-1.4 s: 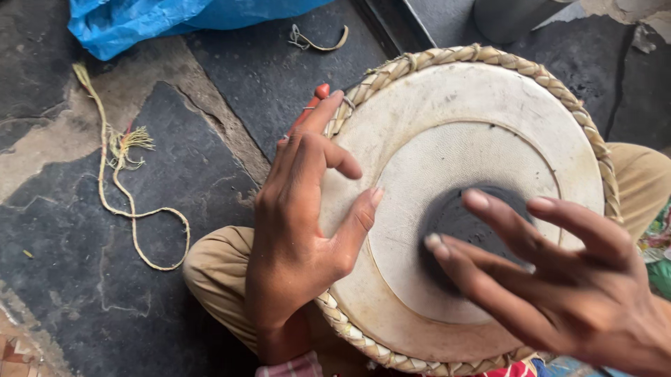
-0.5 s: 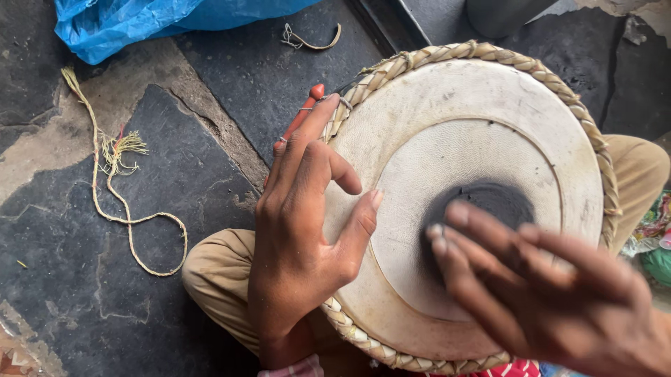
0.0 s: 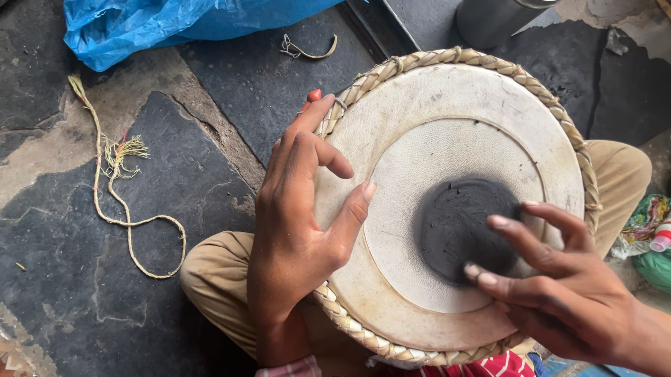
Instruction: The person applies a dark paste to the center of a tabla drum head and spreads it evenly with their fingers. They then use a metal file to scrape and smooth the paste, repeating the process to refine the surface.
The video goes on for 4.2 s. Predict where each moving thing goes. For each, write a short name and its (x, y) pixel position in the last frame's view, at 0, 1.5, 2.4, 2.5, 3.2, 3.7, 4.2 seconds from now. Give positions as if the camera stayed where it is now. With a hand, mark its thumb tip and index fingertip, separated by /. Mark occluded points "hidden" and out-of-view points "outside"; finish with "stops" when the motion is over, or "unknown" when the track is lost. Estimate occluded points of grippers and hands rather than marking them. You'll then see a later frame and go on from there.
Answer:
tabla drum: (446, 205) (448, 201) (451, 210) (454, 211) (453, 205) (472, 202) (461, 206)
left hand: (366, 186)/(340, 169) (364, 185)/(341, 179) (363, 193)/(341, 190) (365, 192)/(343, 186) (371, 191)/(352, 185) (367, 173)/(339, 139) (335, 165)/(324, 149)
right hand: (491, 298)/(483, 278) (517, 283)/(518, 245) (499, 281)/(476, 258) (497, 276)/(479, 247) (512, 288)/(502, 255) (589, 339)/(626, 250) (561, 326)/(561, 250)

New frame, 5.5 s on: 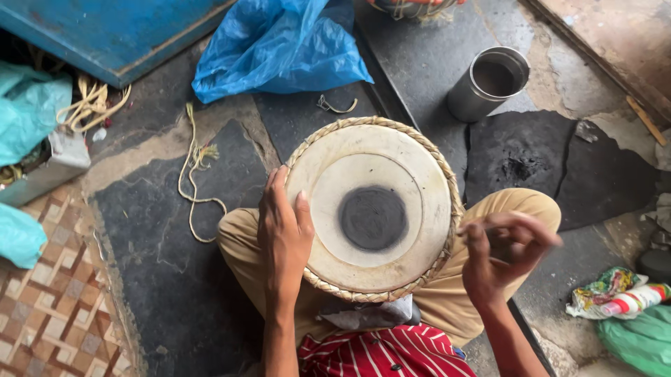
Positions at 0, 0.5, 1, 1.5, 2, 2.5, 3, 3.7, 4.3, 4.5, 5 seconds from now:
left hand: (299, 191)/(279, 166) (308, 210)/(272, 187) (307, 212)/(275, 188) (304, 211)/(274, 188) (304, 214)/(271, 191) (301, 214)/(273, 193) (304, 215)/(276, 194) (301, 215)/(278, 198) (300, 221)/(282, 206) (301, 232)/(272, 210) (337, 318)/(312, 271)
right hand: (473, 228)/(528, 217) (397, 255)/(386, 211) (400, 240)/(382, 204) (387, 223)/(372, 199) (379, 238)/(360, 219) (384, 256)/(374, 234) (401, 245)/(398, 221) (393, 234)/(387, 215) (403, 242)/(400, 213) (394, 277)/(419, 234) (410, 296)/(420, 244)

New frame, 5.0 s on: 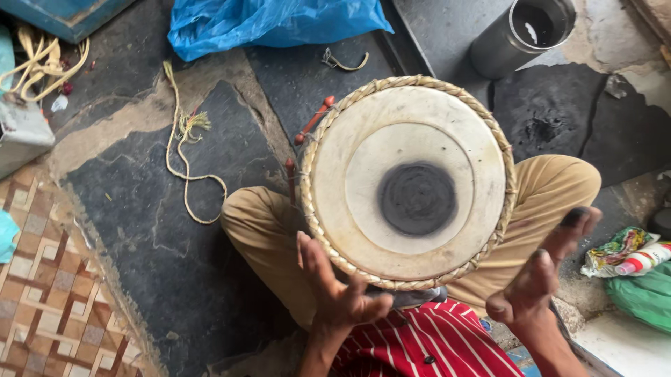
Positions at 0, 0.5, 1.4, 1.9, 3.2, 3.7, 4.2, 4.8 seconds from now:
left hand: (394, 313)/(369, 267) (390, 306)/(371, 255) (369, 266)/(363, 231) (370, 268)/(365, 232) (369, 269)/(364, 236) (367, 269)/(361, 235) (368, 270)/(360, 236) (363, 272)/(356, 239)
right hand: (458, 278)/(466, 221) (483, 282)/(500, 228) (462, 206)/(494, 187) (472, 208)/(473, 201) (424, 259)/(416, 210) (417, 242)/(408, 199) (409, 243)/(403, 196) (418, 240)/(431, 186)

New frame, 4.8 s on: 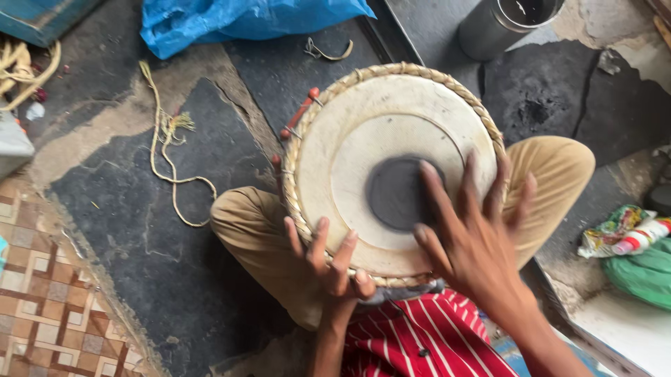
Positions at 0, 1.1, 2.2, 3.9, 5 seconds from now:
right hand: (411, 233)/(422, 177) (404, 229)/(402, 179) (443, 207)/(446, 200) (439, 204)/(444, 198) outside

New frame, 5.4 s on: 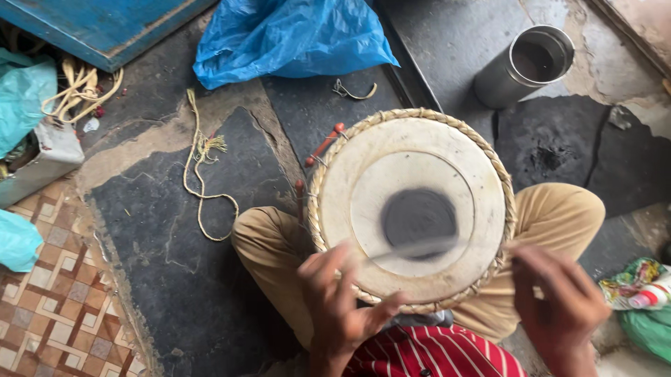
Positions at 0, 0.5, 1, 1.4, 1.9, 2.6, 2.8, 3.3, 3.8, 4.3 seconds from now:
thin flexible metal file: (419, 248) (415, 199) (424, 249) (420, 222) (413, 202) (407, 231) (430, 258) (433, 260) (425, 235) (473, 208)
left hand: (401, 294)/(363, 265) (366, 225)/(365, 209) (367, 273)/(385, 246) (355, 271)/(380, 235) (352, 273)/(378, 232) (376, 300)/(380, 260) (395, 303)/(403, 267) (394, 306)/(407, 263) (377, 267)/(389, 242) (414, 292)/(412, 267)
right hand: (520, 246)/(518, 233) (466, 217)/(463, 200) (474, 252)/(465, 235) (471, 244)/(459, 228) (471, 224)/(452, 211) (469, 229)/(429, 217) (485, 249)/(444, 231) (485, 252)/(460, 241) (489, 244)/(476, 229) (449, 277)/(492, 209)

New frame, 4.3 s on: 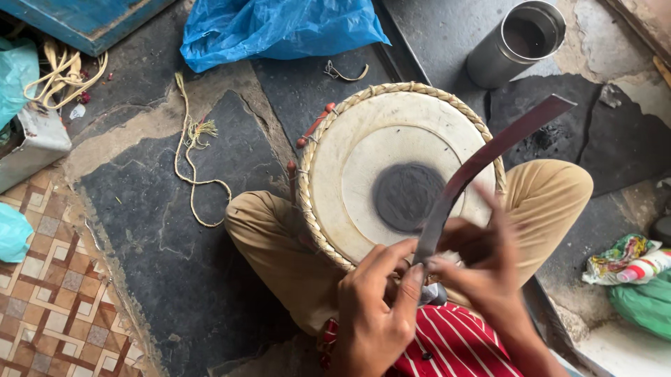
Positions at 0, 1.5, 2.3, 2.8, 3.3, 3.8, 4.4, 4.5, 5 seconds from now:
thin flexible metal file: (463, 176) (364, 195) (268, 167) (282, 146) (283, 147) (273, 145) stops
left hand: (406, 264)/(404, 239) (344, 266)/(341, 247) (279, 170)/(271, 161) (299, 136)/(292, 159) (299, 142)/(289, 163) (297, 205)/(283, 185) (429, 258)/(429, 224) (418, 240)/(423, 224) (419, 233)/(412, 239)
right hand: (441, 249)/(484, 181) (539, 138)/(553, 138) (558, 133)/(564, 124) (567, 131)/(578, 136) (563, 123)/(573, 128) (607, 135)/(591, 129) (609, 176)/(575, 182) (609, 176)/(576, 181) (608, 175)/(577, 188)

